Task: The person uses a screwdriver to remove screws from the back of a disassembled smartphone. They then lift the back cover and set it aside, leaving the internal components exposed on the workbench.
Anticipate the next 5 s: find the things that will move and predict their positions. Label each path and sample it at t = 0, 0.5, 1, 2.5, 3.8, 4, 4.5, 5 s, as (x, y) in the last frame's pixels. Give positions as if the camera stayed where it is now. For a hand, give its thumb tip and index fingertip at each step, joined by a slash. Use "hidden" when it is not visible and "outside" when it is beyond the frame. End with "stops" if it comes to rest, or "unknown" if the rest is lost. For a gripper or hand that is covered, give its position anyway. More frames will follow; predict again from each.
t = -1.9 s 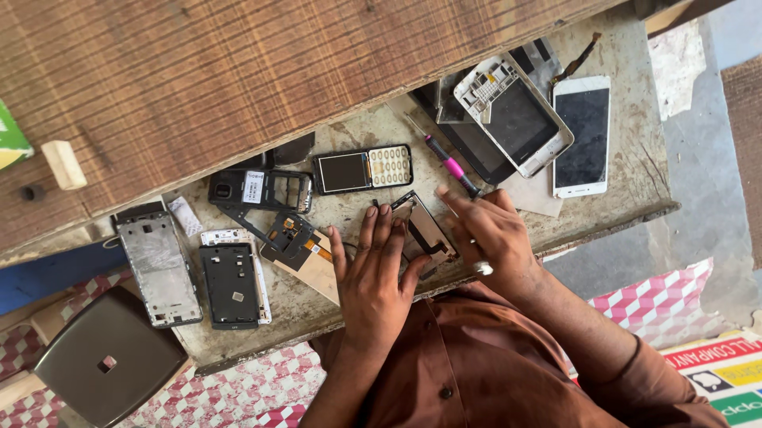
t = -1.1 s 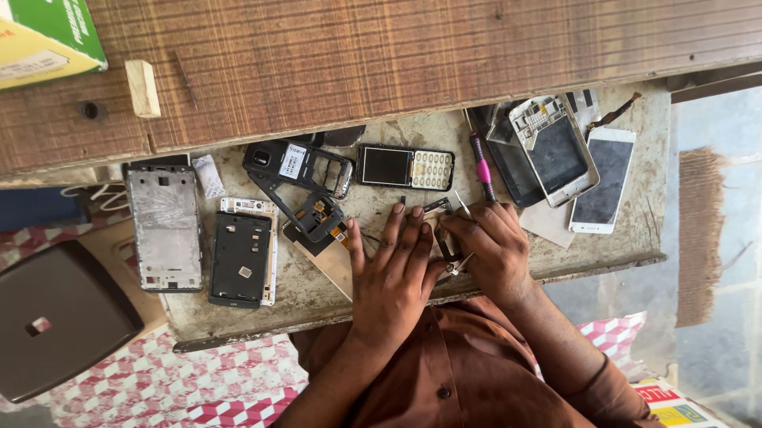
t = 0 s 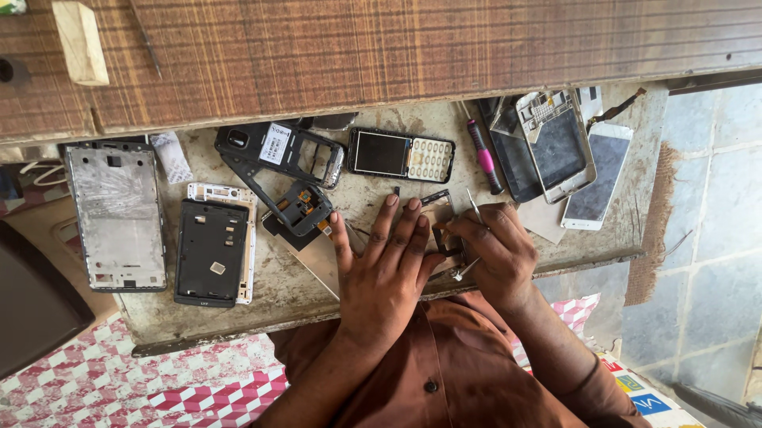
thin metal screwdriver: (480, 216) (478, 231) (479, 241) (544, 277) (507, 318) (503, 316) (501, 321) (493, 326)
black and copper flex cable: (445, 241) (447, 248) (447, 249) (494, 277) (551, 216) stops
left hand: (440, 254)/(421, 219) (439, 254)/(423, 219) (438, 251)/(422, 216) (431, 250)/(419, 216) (433, 276)/(411, 215) (433, 279)/(413, 218) (432, 280)/(413, 224) (427, 282)/(411, 229)
right hand: (458, 230)/(454, 219) (458, 244)/(453, 229) (448, 255)/(456, 235) (507, 273)/(512, 274) (478, 284)/(465, 260) (460, 277)/(458, 259) stops

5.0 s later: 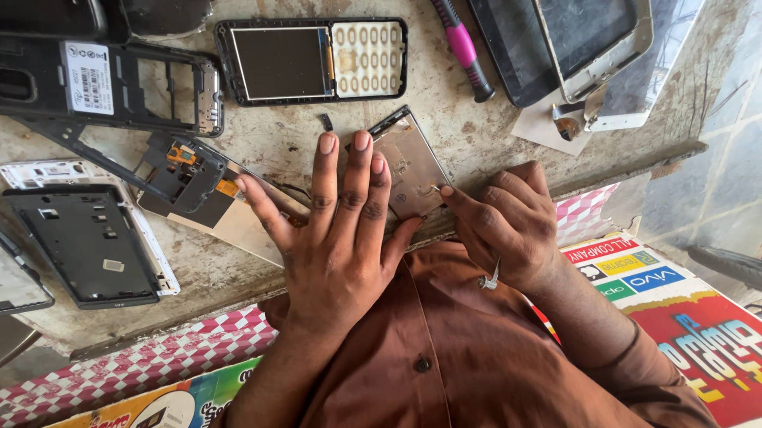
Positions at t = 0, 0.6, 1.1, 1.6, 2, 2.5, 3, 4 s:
thin metal screwdriver: (494, 264) (467, 272) (491, 276) (488, 272) (484, 273) (519, 261) (509, 293) (494, 235)
left hand: (413, 216)/(380, 157) (410, 210)/(377, 156) (414, 214)/(378, 158) (413, 215)/(381, 161) (416, 213)/(383, 161) (420, 216)/(380, 156) (413, 251)/(417, 238) (418, 212)/(369, 158)
right hand: (456, 207)/(445, 189) (427, 215)/(443, 184) (465, 209)/(455, 189) (455, 203)/(448, 186) (454, 197)/(445, 183) (473, 198)/(470, 184) (441, 247)/(448, 243) (448, 171)/(444, 166)

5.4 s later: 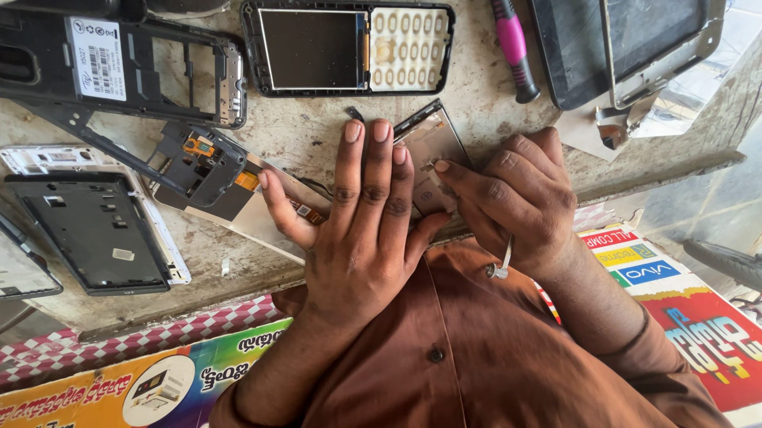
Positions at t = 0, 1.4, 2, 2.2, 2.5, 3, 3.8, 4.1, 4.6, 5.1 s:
thin metal screwdriver: (507, 250) (522, 250) (517, 252) (525, 249) (518, 248) (517, 248) (520, 248) (529, 242) (523, 246) (523, 245)
right hand: (451, 184)/(443, 165) (463, 177)/(454, 166) (456, 191)/(448, 173) (468, 180)/(456, 168) (466, 183)/(459, 161) (462, 186)/(453, 163) (460, 181)/(453, 161) (468, 177)/(459, 160) (461, 183)/(453, 162) (462, 182)/(454, 161)

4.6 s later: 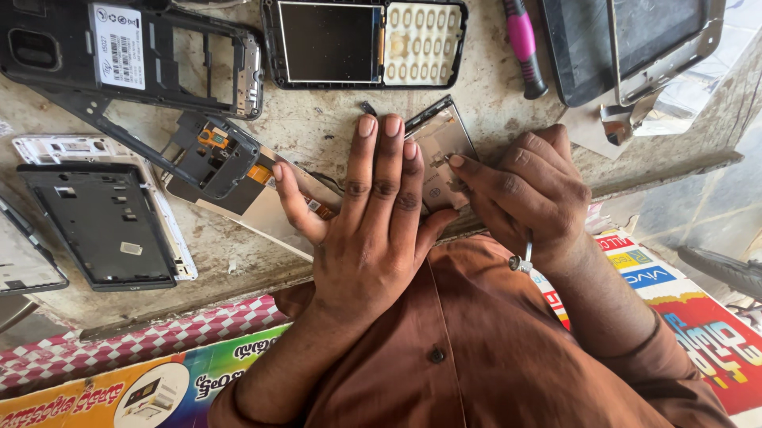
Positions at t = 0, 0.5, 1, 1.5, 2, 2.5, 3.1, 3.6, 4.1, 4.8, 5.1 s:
thin metal screwdriver: (527, 244) (527, 243) (527, 240) (526, 239) (532, 239) (520, 247) (507, 250) (503, 251) (507, 250) (500, 249) (496, 250)
right hand: (465, 182)/(458, 161) (466, 181)/(459, 159) (465, 175)/(459, 156) (468, 175)/(460, 155) (476, 176)/(466, 155) (466, 179)/(459, 164) (463, 179)/(457, 166) (458, 174)/(455, 164) (468, 178)/(460, 161) (451, 173)/(451, 165) (447, 177)/(449, 168)

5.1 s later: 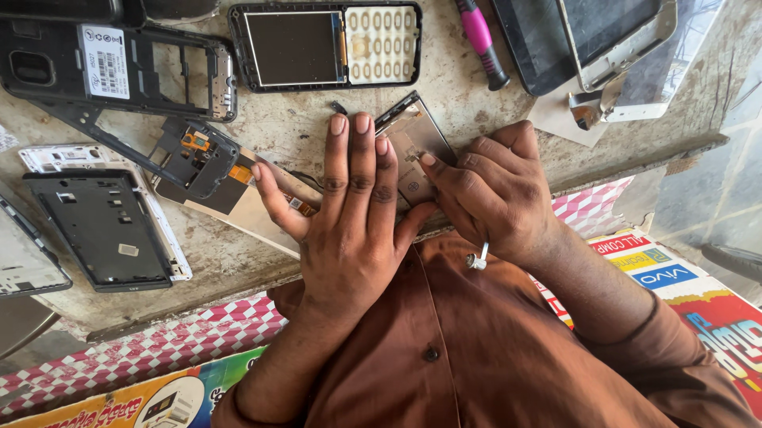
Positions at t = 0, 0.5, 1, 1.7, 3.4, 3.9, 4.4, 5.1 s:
thin metal screwdriver: (483, 244) (492, 242) (487, 244) (535, 257) (517, 234) (514, 229) (508, 236) (499, 241)
left hand: (430, 198)/(382, 139) (438, 195)/(386, 139) (435, 195)/(386, 140) (420, 199)/(413, 176) (221, 284)/(189, 277) (430, 222)/(406, 199) (426, 220)/(409, 209) (423, 215)/(417, 189)
right hand: (432, 175)/(431, 165) (443, 171)/(437, 160) (436, 170)/(434, 161) (446, 190)/(461, 196) (448, 174)/(446, 163) (450, 171)/(446, 161) (443, 171)/(444, 161) (433, 179)/(435, 164)

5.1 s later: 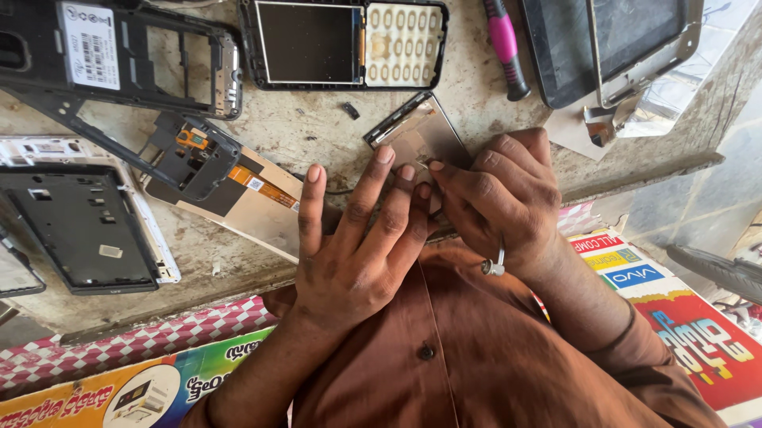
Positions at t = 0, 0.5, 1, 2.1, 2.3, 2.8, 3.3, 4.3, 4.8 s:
thin metal screwdriver: (500, 250) (491, 246) (488, 234) (471, 212) (471, 211) (472, 205) (474, 210) (455, 214) (455, 214)
small metal-backed phone display panel: (420, 149) (419, 145) (415, 140) (407, 126) stops
left hand: (423, 219)/(418, 191) (418, 207)/(411, 202) (416, 204)/(411, 186) (417, 197)/(408, 178) (415, 194)/(408, 176) (415, 195)/(407, 182) (417, 196)/(408, 186) (403, 194)/(403, 187) (406, 194)/(406, 180)
right hand: (436, 182)/(440, 169) (435, 169)/(443, 169) (432, 170)/(440, 169) (427, 156)/(438, 165) (429, 158)/(436, 161) (426, 160)/(435, 160) stops

